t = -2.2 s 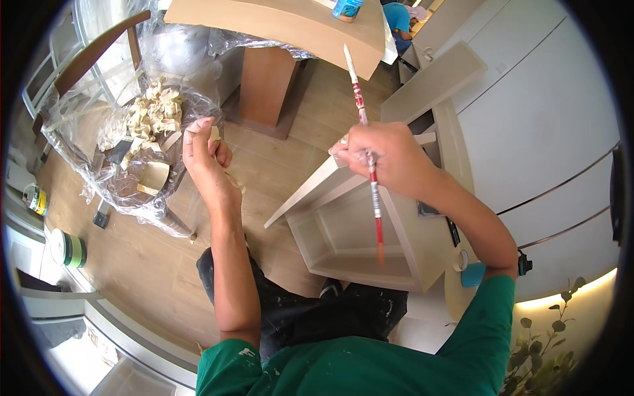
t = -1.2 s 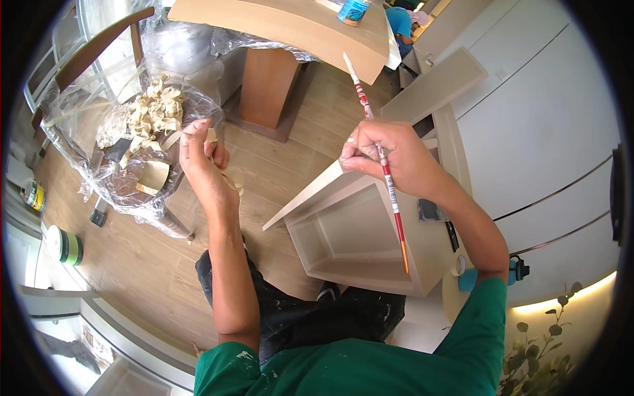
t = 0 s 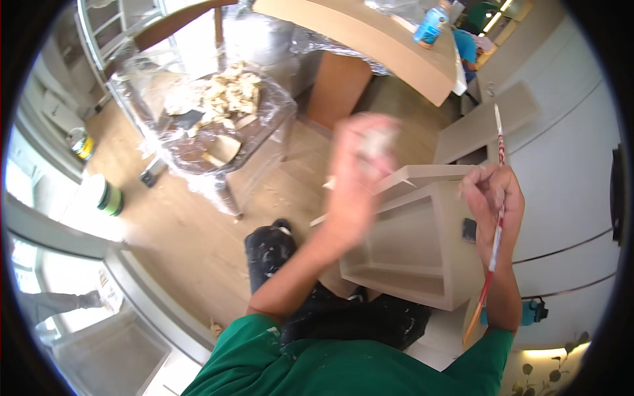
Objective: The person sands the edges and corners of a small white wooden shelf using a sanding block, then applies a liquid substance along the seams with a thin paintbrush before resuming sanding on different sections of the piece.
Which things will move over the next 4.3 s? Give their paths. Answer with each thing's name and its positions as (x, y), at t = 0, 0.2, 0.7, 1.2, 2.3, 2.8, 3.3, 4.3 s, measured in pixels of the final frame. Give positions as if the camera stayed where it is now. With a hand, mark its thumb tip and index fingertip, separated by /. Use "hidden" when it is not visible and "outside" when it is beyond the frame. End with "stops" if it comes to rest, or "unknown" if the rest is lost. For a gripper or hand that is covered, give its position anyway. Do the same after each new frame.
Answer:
thin red and white paintbrush: (499, 223) (491, 251) (427, 307) (428, 291) (425, 306) (478, 332) (503, 320) (197, 134)
crumpled beige masking tape: (374, 145) (447, 233) (407, 278) (416, 259) (363, 237) hidden hidden hidden
left hand: (379, 155)/(378, 124) (450, 237)/(466, 214) (394, 249)/(405, 214) (396, 264)/(406, 227) (340, 234)/(349, 226) (203, 103)/(198, 103) (202, 76)/(197, 76) (185, 144)/(188, 137)
right hand: (466, 186)/(493, 196) (459, 230)/(487, 233) (407, 297)/(432, 298) (408, 278)/(425, 289) (385, 313)/(415, 309) (486, 325)/(499, 299) (505, 320)/(500, 320) (495, 267)/(495, 246)

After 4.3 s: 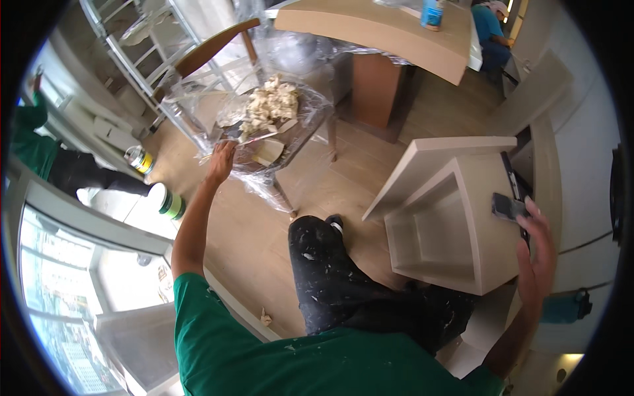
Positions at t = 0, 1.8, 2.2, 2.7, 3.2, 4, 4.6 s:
thin red and white paintbrush: (245, 143) (260, 145) stops
off-white wooden drawer with black rail: (451, 208) (459, 206) (460, 204) (466, 209) (461, 203) stops
dark gray sanding block: (509, 208) (510, 135) (464, 138) (517, 137) (473, 136) (440, 136) (475, 134)
left hand: (235, 151)/(237, 145) (409, 169)/(405, 148) (410, 170)/(406, 160) stops
right hand: (522, 242)/(523, 220) (517, 161)/(519, 136) (481, 172)/(475, 135) (509, 168)/(509, 134) (495, 169)/(492, 131) (448, 174)/(444, 136) (487, 171)/(481, 135)

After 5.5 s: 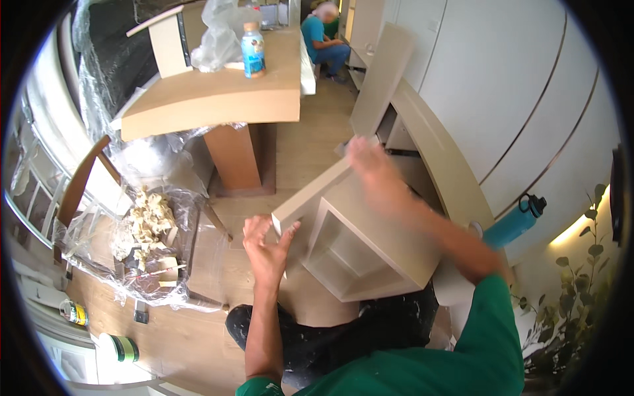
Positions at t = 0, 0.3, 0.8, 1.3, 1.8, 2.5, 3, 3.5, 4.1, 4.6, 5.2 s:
dark gray sanding block: (350, 148) (366, 137) (392, 141) (426, 181) (439, 203) (434, 206) stops
left hand: (291, 229)/(281, 223) (286, 229)/(277, 220) (313, 222)/(298, 183) (348, 189)/(344, 151) (341, 188)/(345, 150) (312, 230)/(309, 186) (347, 183)/(348, 149) (334, 201)/(338, 164) (325, 208)/(331, 170) (343, 190)/(349, 156) (327, 208)/(331, 172)
right hand: (353, 186)/(336, 158) (376, 162)/(364, 140) (400, 161)/(392, 137) (431, 186)/(437, 173) (439, 196)/(439, 174) (432, 200)/(442, 170) stops

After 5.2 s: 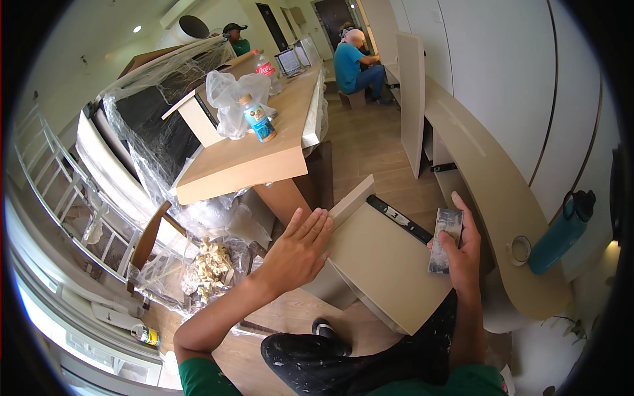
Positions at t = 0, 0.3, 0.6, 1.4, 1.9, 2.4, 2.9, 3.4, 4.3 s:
dark gray sanding block: (446, 241) (446, 241) (445, 240) (446, 239) (447, 238) (445, 237) (446, 239) (397, 196) (362, 197)
left hand: (327, 254)/(328, 221) (317, 244)/(316, 211) (234, 154)/(222, 139) (204, 142)/(193, 120) (207, 142)/(194, 119) (207, 144)/(193, 122) (242, 147)/(236, 131) (302, 266)/(269, 232) (309, 262)/(285, 244)

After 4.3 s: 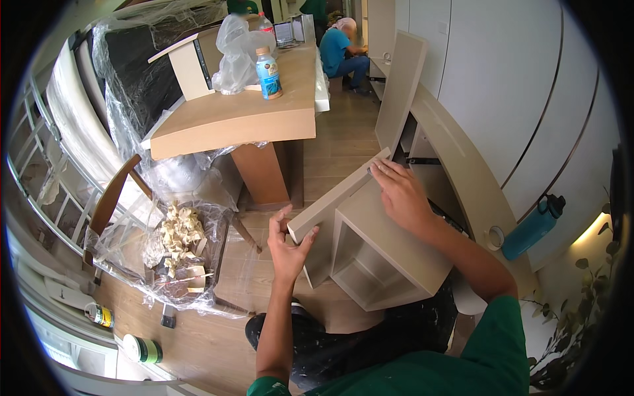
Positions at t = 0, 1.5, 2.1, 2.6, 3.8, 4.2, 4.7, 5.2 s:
off-white wooden drawer with black rail: (371, 233) (365, 230) (380, 238) (356, 220) (336, 227) (357, 222) (369, 230) (371, 229)
dark gray sanding block: (377, 166) (333, 189) (476, 238) (445, 191) (416, 167) (453, 209) (434, 193) (385, 156)
left hand: (314, 228)/(290, 207) (310, 232)/(300, 232) (316, 224)/(302, 227) (283, 199)/(280, 197) (272, 185)/(267, 192) (294, 207)/(285, 206) (312, 229)/(300, 237) (317, 231)/(302, 239)
right hand: (385, 191)/(375, 166) (361, 207)/(338, 182) (473, 249)/(485, 224) (444, 209)/(451, 183) (401, 178)/(415, 157) (440, 217)/(454, 197) (445, 215)/(433, 184) (390, 183)/(376, 154)

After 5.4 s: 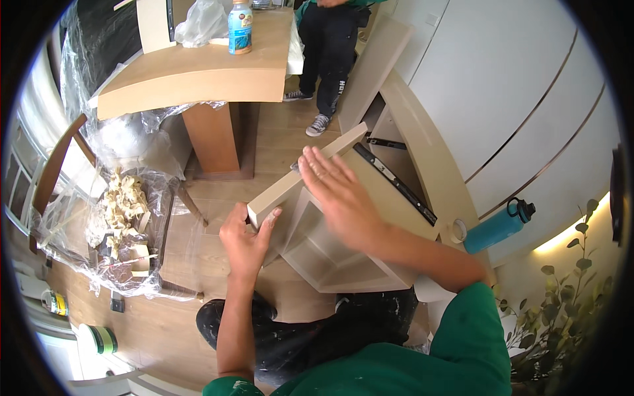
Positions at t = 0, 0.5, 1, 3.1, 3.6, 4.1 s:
dark gray sanding block: (301, 165) (353, 131) (306, 159) (406, 170) (365, 275) (367, 278)
left hand: (277, 211)/(258, 220) (282, 209)/(263, 214) (279, 212)/(260, 218) (250, 213)/(241, 193) (358, 297)/(374, 227) (363, 296)/(365, 279)
right hand: (336, 185)/(315, 151) (355, 166)/(337, 135) (329, 189)/(305, 155) (415, 186)/(400, 163) (379, 273)/(374, 266) (477, 272)/(411, 205)

